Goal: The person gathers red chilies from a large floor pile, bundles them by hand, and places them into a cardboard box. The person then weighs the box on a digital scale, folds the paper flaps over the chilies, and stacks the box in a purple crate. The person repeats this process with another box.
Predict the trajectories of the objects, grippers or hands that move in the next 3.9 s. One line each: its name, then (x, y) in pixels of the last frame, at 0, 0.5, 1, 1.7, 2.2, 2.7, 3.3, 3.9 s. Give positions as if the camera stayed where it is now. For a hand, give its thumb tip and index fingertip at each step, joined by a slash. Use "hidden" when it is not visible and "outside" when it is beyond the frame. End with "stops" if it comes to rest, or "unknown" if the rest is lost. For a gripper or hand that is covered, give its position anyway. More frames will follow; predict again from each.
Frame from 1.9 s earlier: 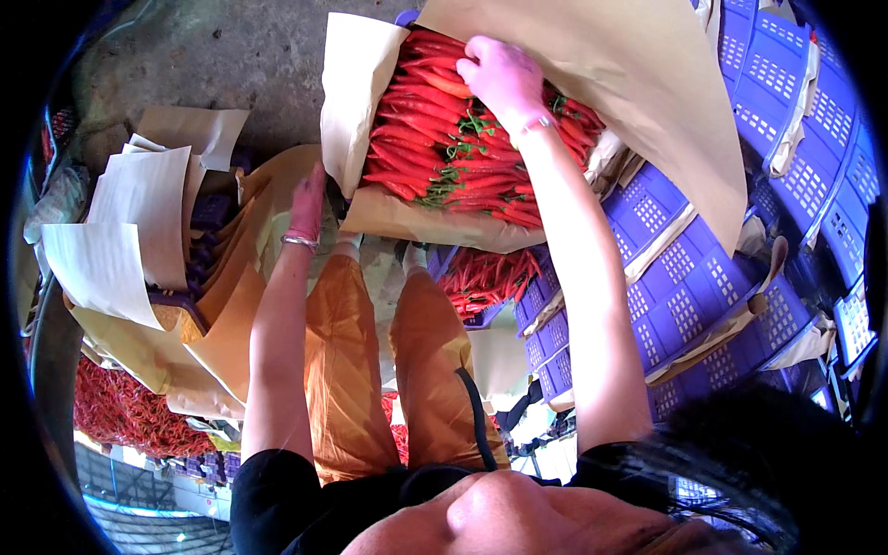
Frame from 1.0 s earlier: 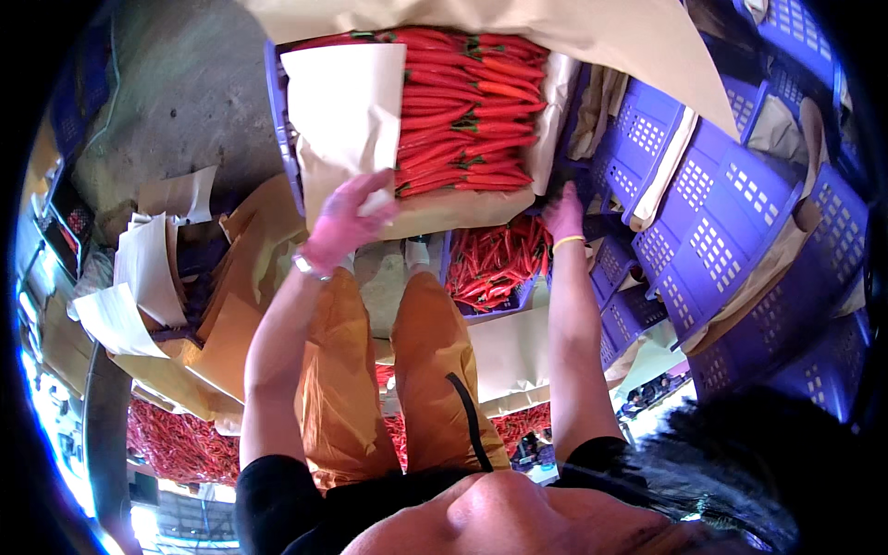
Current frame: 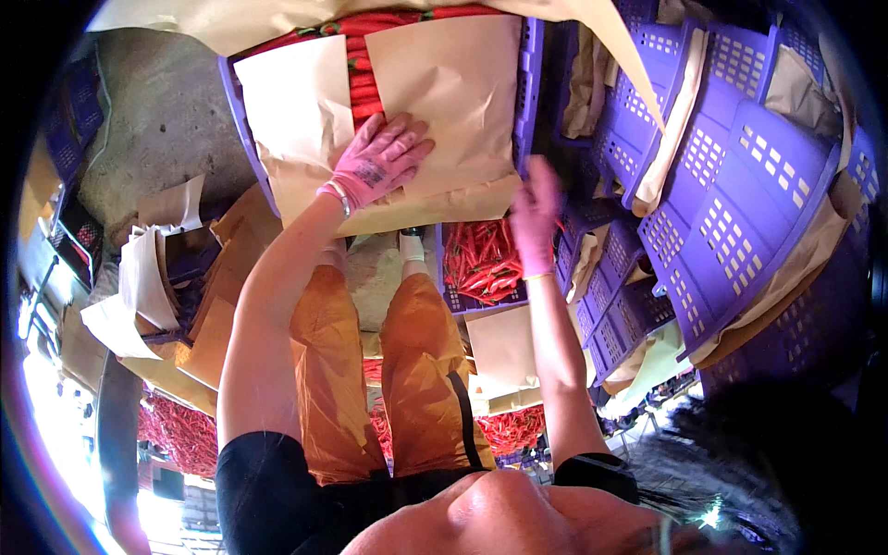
left hand: (411, 169)/(429, 140) (400, 188)/(409, 163) (420, 178)/(445, 145) (417, 174)/(441, 151) (305, 237)/(314, 207) (286, 166)/(249, 162) (264, 247)/(238, 179) (283, 242)/(295, 181)
right hand: (506, 189)/(530, 158) (535, 198)/(512, 195) (510, 185)/(501, 176) (534, 184)/(516, 175) (536, 119)/(514, 111) (509, 111)/(520, 95) (541, 180)/(586, 139) (541, 124)/(543, 114)

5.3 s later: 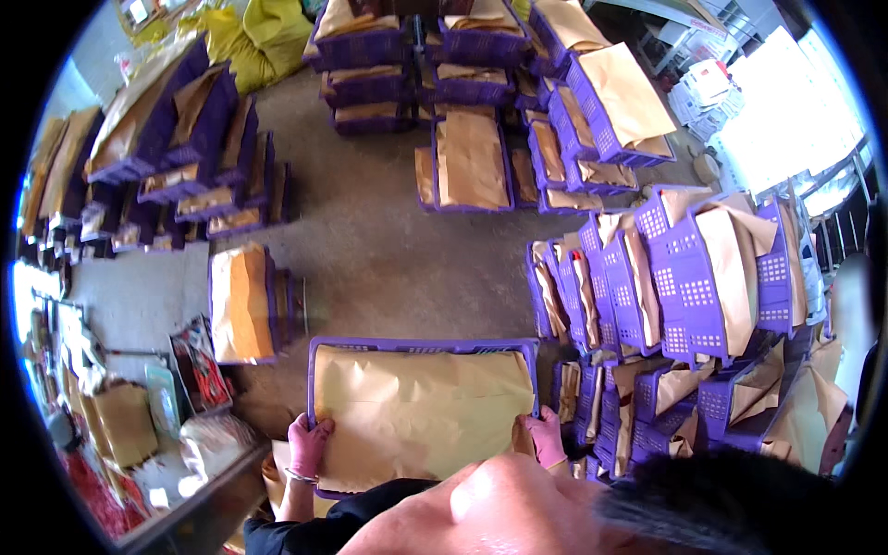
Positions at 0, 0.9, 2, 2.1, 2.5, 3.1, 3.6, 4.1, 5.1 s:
purple crate of red chilies lined with brown paper: (422, 413) (475, 154) (480, 153) (480, 153) (480, 153) hidden hidden hidden hidden
purple crate of red chilies lined with brown paper: hidden hidden outside outside outside outside outside outside (486, 508)
left hand: (330, 420)/(327, 421) (413, 165)/(412, 166) (379, 162)/(369, 163) (368, 172)/(360, 170) (406, 219)/(406, 215) (549, 402)/(546, 399) (488, 538)/(490, 535) outside (456, 482)/(457, 466)
right hand: (522, 419)/(524, 414) (529, 155)/(535, 158) (413, 289)/(412, 300) (359, 351)/(356, 363) (314, 400)/(315, 400) (372, 502)/(372, 497) outside (364, 548)/(372, 541) (516, 543)/(510, 543)

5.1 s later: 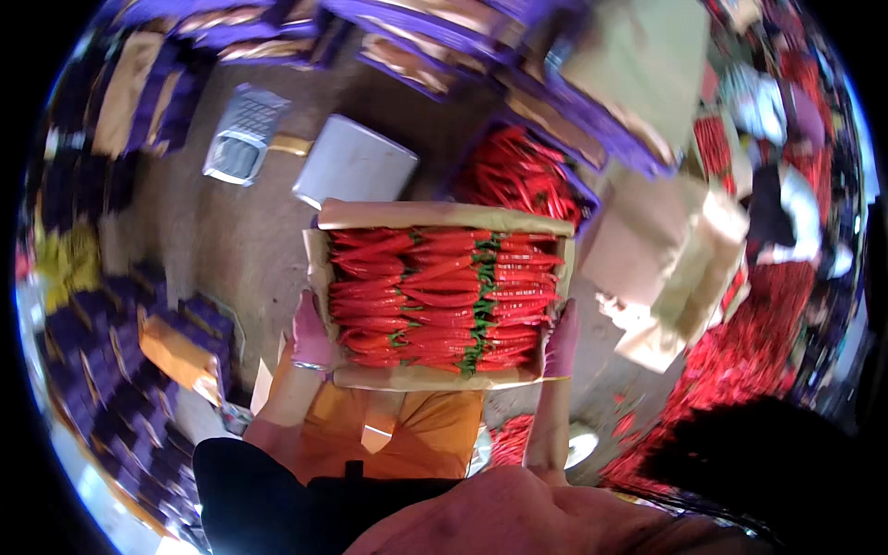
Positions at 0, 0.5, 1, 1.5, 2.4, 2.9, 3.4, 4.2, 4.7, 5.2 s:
purple crate of red chilies lined with brown paper: (441, 297) (283, 183) (375, 204) (332, 190) (369, 201) (369, 201) (369, 201) (347, 185) (324, 196) (324, 196)
left hand: (336, 310)/(316, 292) (234, 307)/(239, 302) (314, 286)/(331, 274) (236, 243)/(224, 248) (349, 349)/(345, 341) (370, 350)/(367, 340) (379, 362)/(382, 355) (277, 261)/(275, 245) (319, 317)/(319, 305) (294, 336)/(298, 320)
right hand: (566, 301)/(557, 308) (371, 52)/(381, 57) (412, 104)/(422, 111) (326, 45)/(329, 57) (517, 143)/(501, 154) (503, 216)/(505, 221) (534, 200)/(547, 200) (423, 246)/(423, 242) (400, 253)/(389, 241) (459, 303)/(459, 294)

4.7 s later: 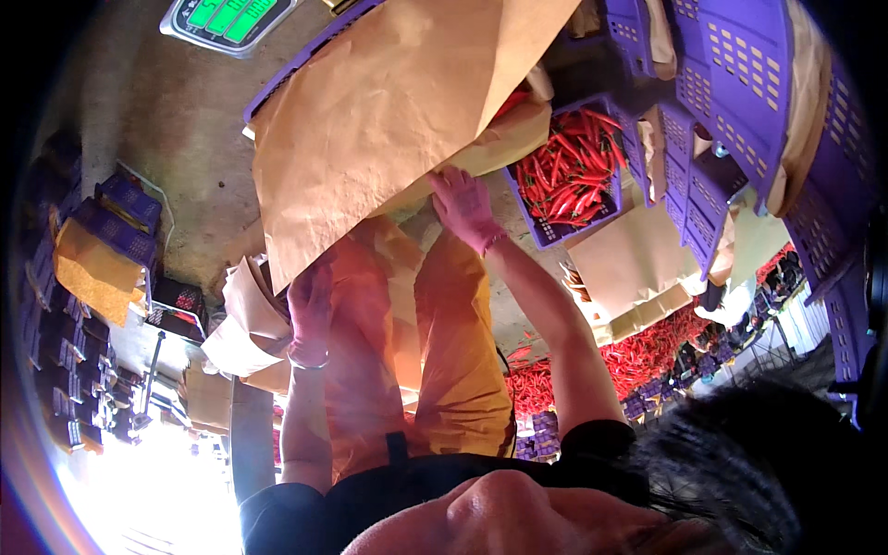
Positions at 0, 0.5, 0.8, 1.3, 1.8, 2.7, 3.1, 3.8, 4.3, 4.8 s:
purple crate of red chilies lined with brown paper: (395, 118) (395, 118) (395, 118) (407, 80) (395, 86) (358, 79) (371, 83) (366, 82) (368, 88) (352, 83)
left hand: (326, 270)/(324, 248) (324, 335)/(322, 303) (245, 278)/(241, 259) (207, 139)/(200, 118) (237, 128)/(237, 116) (325, 147)/(308, 123) (388, 133)/(368, 102) (302, 74)/(298, 89) (271, 110)/(267, 113) (304, 121)/(273, 93)
right hand: (439, 195)/(432, 176) (470, 258)/(469, 244) (516, 196)/(517, 189) (560, 69)/(553, 64) (513, 119)/(496, 101) (456, 66)/(461, 25) (434, 69)/(440, 29) (435, 68)/(442, 29) stops

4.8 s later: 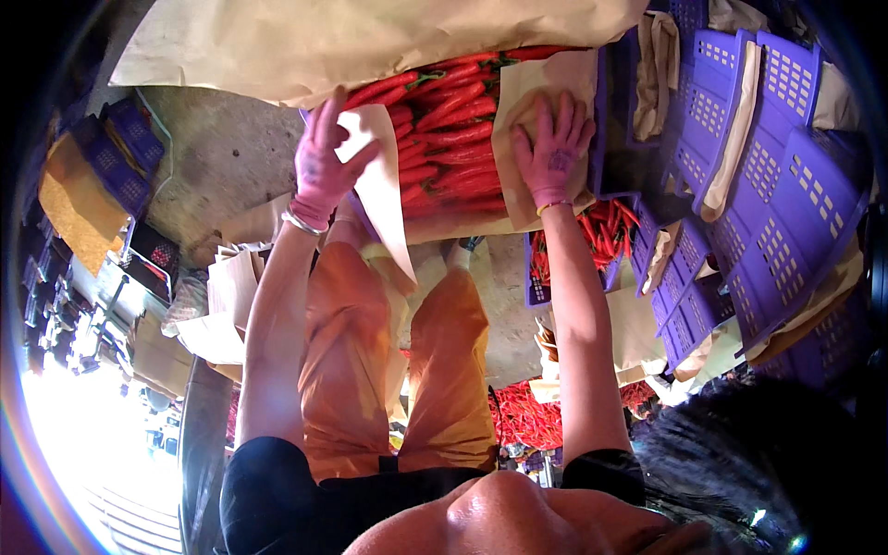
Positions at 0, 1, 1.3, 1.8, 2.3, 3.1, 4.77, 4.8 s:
purple crate of red chilies lined with brown paper: (455, 139) (436, 136) (456, 142) (462, 139) (469, 147) (482, 144) (467, 139) (465, 140)
left hand: (369, 140)/(345, 95) (337, 178)/(317, 143) (391, 205)/(379, 167) (506, 171)/(524, 139) (498, 170)/(501, 127) (508, 200)/(530, 181) (358, 202)/(320, 191) (358, 214)/(319, 199)
right hand: (519, 129)/(542, 96) (441, 118)/(445, 93) (597, 174)/(611, 150) (518, 156)/(528, 119) (634, 116)/(630, 89) (572, 209)/(583, 184) (613, 162)/(605, 152) (618, 173)/(612, 161)

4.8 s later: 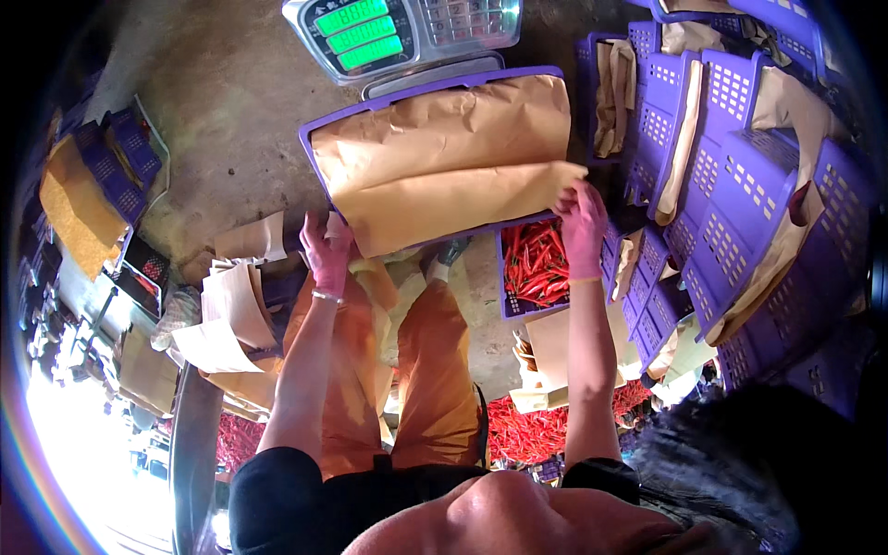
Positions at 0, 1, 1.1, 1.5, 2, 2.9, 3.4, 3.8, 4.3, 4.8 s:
purple crate of red chilies lined with brown paper: (444, 164) (444, 160) (441, 161) (372, 275) hidden hidden hidden hidden hidden hidden
left hand: (347, 230)/(311, 215) (350, 182)/(342, 190) (350, 184)/(345, 192) (264, 276)/(265, 291) (46, 337)/(57, 349) unknown
right hand: (579, 189)/(574, 179) (555, 147)/(563, 144) (550, 148)/(554, 145) (534, 261)/(538, 241) (383, 473)/(390, 442) unknown

